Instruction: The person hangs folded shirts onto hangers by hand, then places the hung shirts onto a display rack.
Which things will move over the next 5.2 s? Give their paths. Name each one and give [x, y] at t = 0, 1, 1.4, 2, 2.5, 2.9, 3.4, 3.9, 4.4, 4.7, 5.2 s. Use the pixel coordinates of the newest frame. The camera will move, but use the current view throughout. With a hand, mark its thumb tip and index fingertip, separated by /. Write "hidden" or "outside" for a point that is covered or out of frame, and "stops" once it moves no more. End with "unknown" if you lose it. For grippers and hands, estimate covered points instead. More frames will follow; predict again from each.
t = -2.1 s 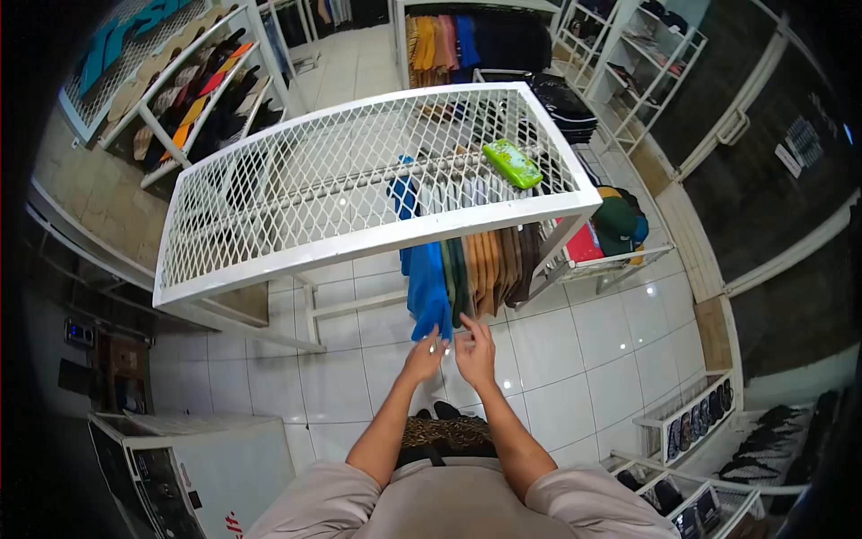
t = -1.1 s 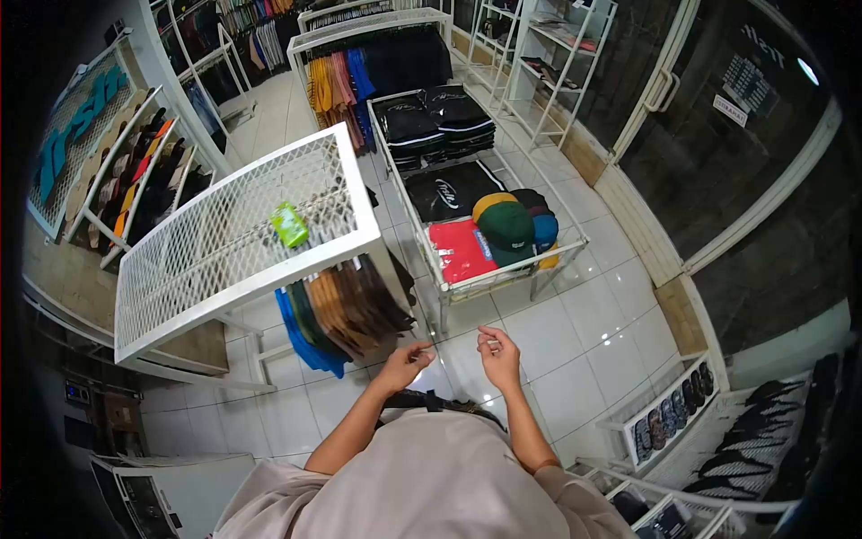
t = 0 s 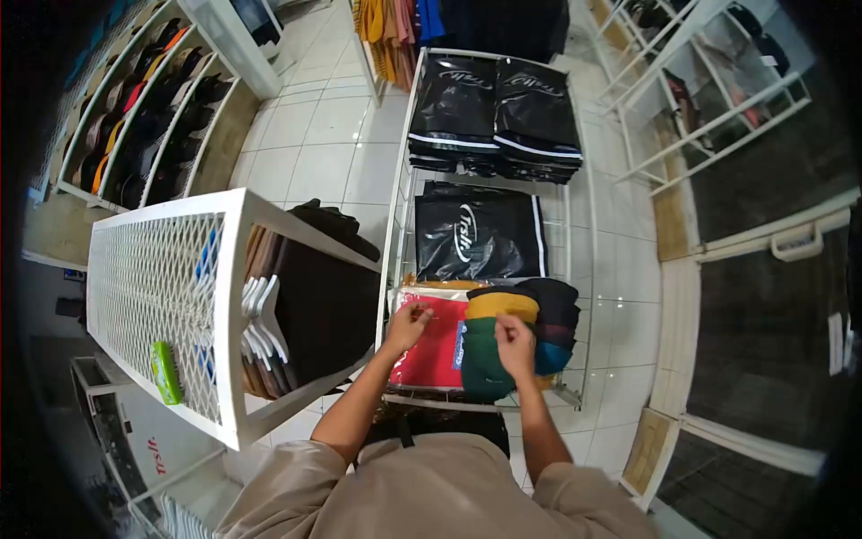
black plastic Trslt mailer bag: [478, 237] [486, 224] [488, 217] [404, 375] outside outside [130, 454] [87, 385] [88, 326] [87, 326] [97, 308]
navy T-shirt with neon green logo: hidden hidden hidden hidden outside [189, 530] [122, 445] [73, 359] hidden hidden hidden
left hand: [430, 313]/[429, 309] [457, 230]/[456, 235] [480, 243]/[481, 241] [396, 430]/[388, 407] outside outside [136, 469]/[133, 465] [71, 376]/[70, 371] [78, 298]/[71, 280] [91, 324]/[88, 319] [91, 310]/[93, 312]
right hand: [499, 327]/[498, 320] [498, 256]/[505, 257] [529, 230]/[519, 231] [458, 408]/[447, 374] outside [209, 529]/[203, 521] [132, 432]/[125, 421] [101, 371]/[101, 362] [111, 355]/[121, 344] [95, 327]/[93, 313] [118, 304]/[125, 302]

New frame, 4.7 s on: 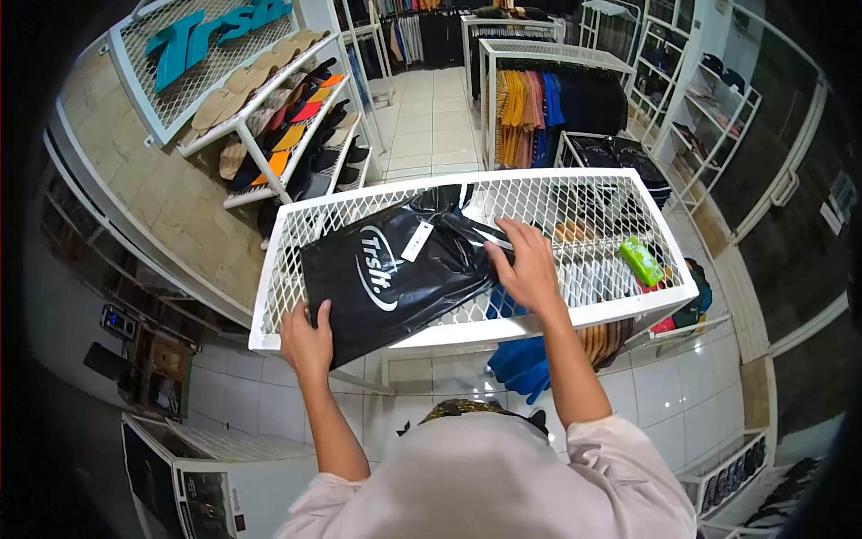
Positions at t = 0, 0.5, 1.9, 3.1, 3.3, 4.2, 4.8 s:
black plastic Trslt mailer bag: [397, 274] [398, 264] [392, 275] [351, 310] [331, 332] [283, 485] [226, 522]
navy T-shirt with neon green logo: hidden hidden [479, 228] [473, 251] stops
left hand: [331, 304]/[313, 301] [306, 296]/[301, 303] [294, 294]/[293, 293] [260, 361]/[247, 349] [258, 392]/[245, 382] [281, 517]/[259, 510] outside
right hand: [493, 245]/[503, 223] [511, 236]/[520, 235] [481, 254]/[500, 246] [410, 353]/[408, 367] [392, 349]/[393, 355] [316, 479]/[280, 470] [199, 468]/[196, 464]

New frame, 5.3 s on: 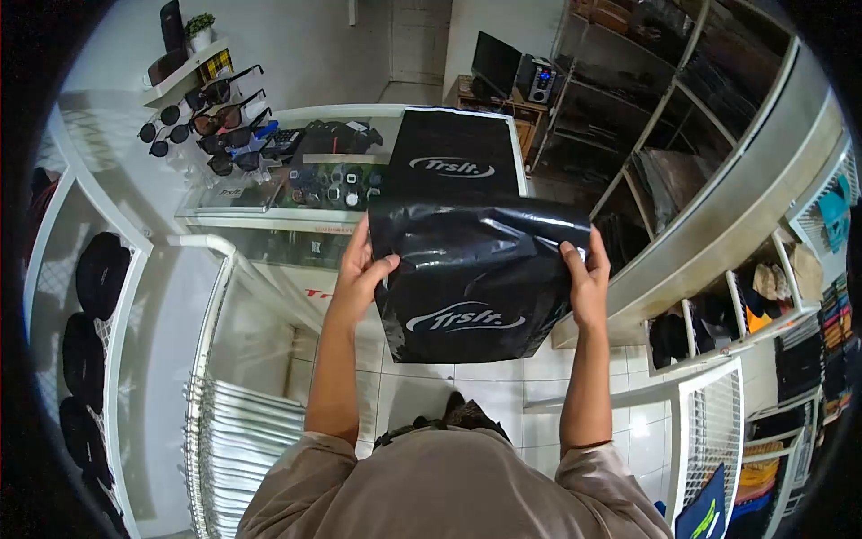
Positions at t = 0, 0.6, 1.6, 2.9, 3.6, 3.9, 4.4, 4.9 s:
black plastic Trslt mailer bag: [474, 280] [450, 193] [452, 180] [451, 170] stops
left hand: [395, 261]/[379, 209] [404, 139]/[394, 136] [393, 149]/[378, 150] [384, 207]/[376, 191] [409, 204]/[404, 184] [404, 198]/[391, 173] [384, 213]/[383, 200] [387, 215]/[376, 192]
right hand: [563, 244]/[571, 220] [501, 136]/[513, 135] [511, 178]/[530, 175] [517, 220]/[524, 206] [475, 215]/[489, 196] [484, 210]/[502, 189] [510, 220]/[526, 205] [508, 224]/[523, 208]

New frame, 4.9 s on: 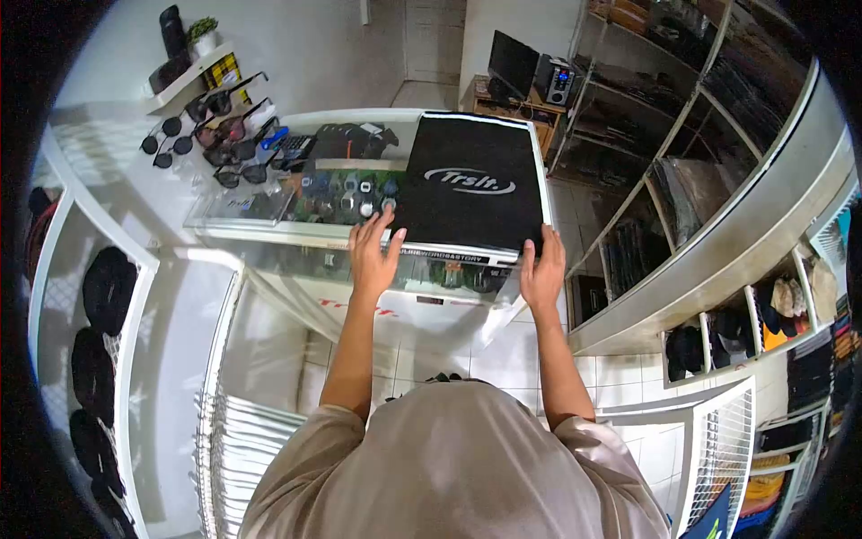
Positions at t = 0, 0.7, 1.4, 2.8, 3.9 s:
navy T-shirt with neon green logo: [710, 519] [710, 519] [710, 519] [679, 528] [674, 529]
left hand: [402, 233]/[391, 209] [449, 382]/[445, 366] [632, 502]/[640, 490] [698, 529]/[698, 525] [727, 518]/[735, 507]
right hand: [530, 243]/[545, 226] [518, 414]/[531, 396] outside/[662, 538] outside outside

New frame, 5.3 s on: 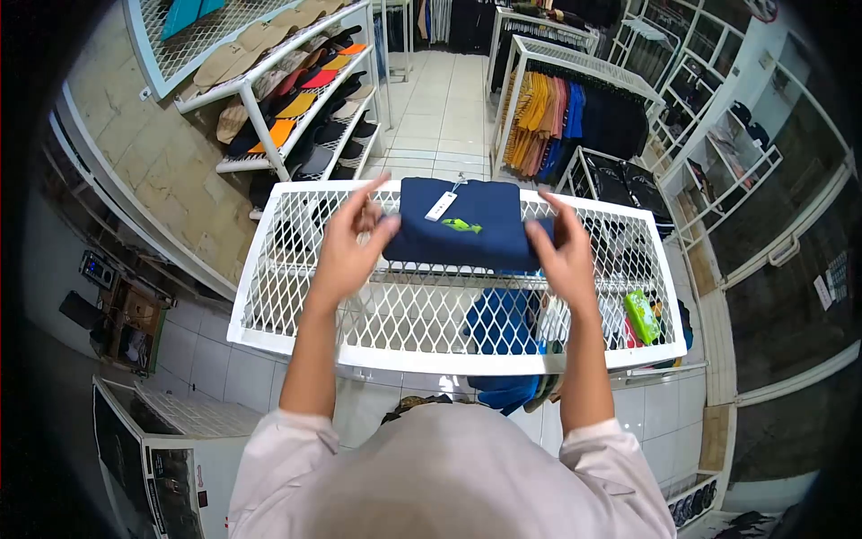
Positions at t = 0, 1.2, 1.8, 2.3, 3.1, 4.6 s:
navy T-shirt with neon green logo: [461, 226] [450, 275] [451, 275] [447, 265] [448, 349] [470, 302]
left hand: [397, 225]/[388, 182] [405, 274]/[382, 251] [404, 280]/[388, 257] [403, 283]/[385, 252] [384, 355]/[363, 311] [499, 196]/[493, 198]
right hand: [528, 229]/[539, 199] [504, 268]/[527, 258] [505, 273]/[526, 257] [513, 266]/[527, 255] [525, 352]/[548, 327] [494, 377]/[508, 373]

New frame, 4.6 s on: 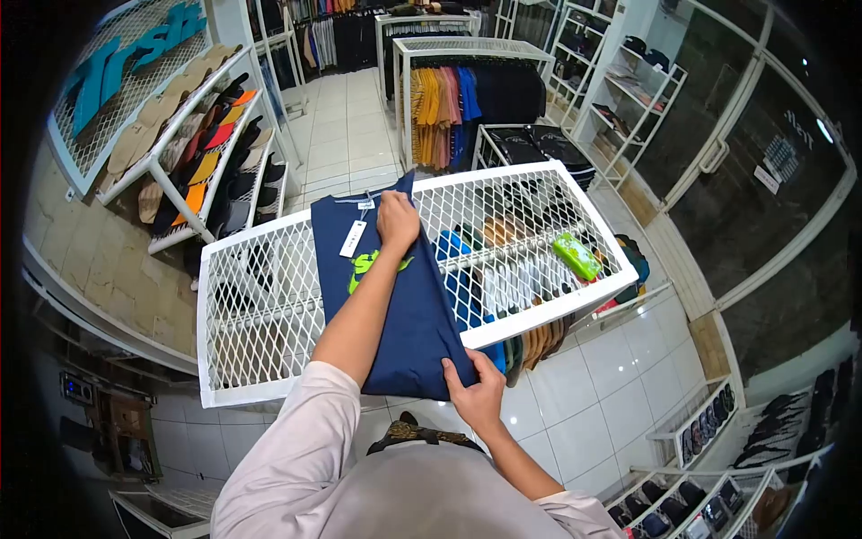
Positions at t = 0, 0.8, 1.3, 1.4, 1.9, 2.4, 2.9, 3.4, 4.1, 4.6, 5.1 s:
navy T-shirt with neon green logo: [397, 296] [367, 289] [364, 291] [363, 290] [362, 264] [367, 287] [370, 304] [373, 318] [370, 294] [401, 291] [379, 291]
left hand: [402, 193]/[398, 197] [329, 211]/[333, 213] [315, 224]/[308, 223] [312, 217]/[306, 217] [253, 201]/[248, 207] [320, 369]/[309, 382] [284, 368]/[287, 372] [304, 390]/[297, 393] [334, 391]/[322, 387] [338, 240]/[325, 230] [245, 190]/[250, 192]
right hand: [446, 359]/[459, 352] [366, 205]/[371, 202] [366, 206]/[374, 208] [367, 204]/[375, 207] [425, 137]/[433, 141] [430, 301]/[445, 311] [464, 267]/[457, 277] [464, 279]/[479, 273] [297, 221]/[311, 221] [420, 225]/[429, 214] [420, 224]/[430, 214]

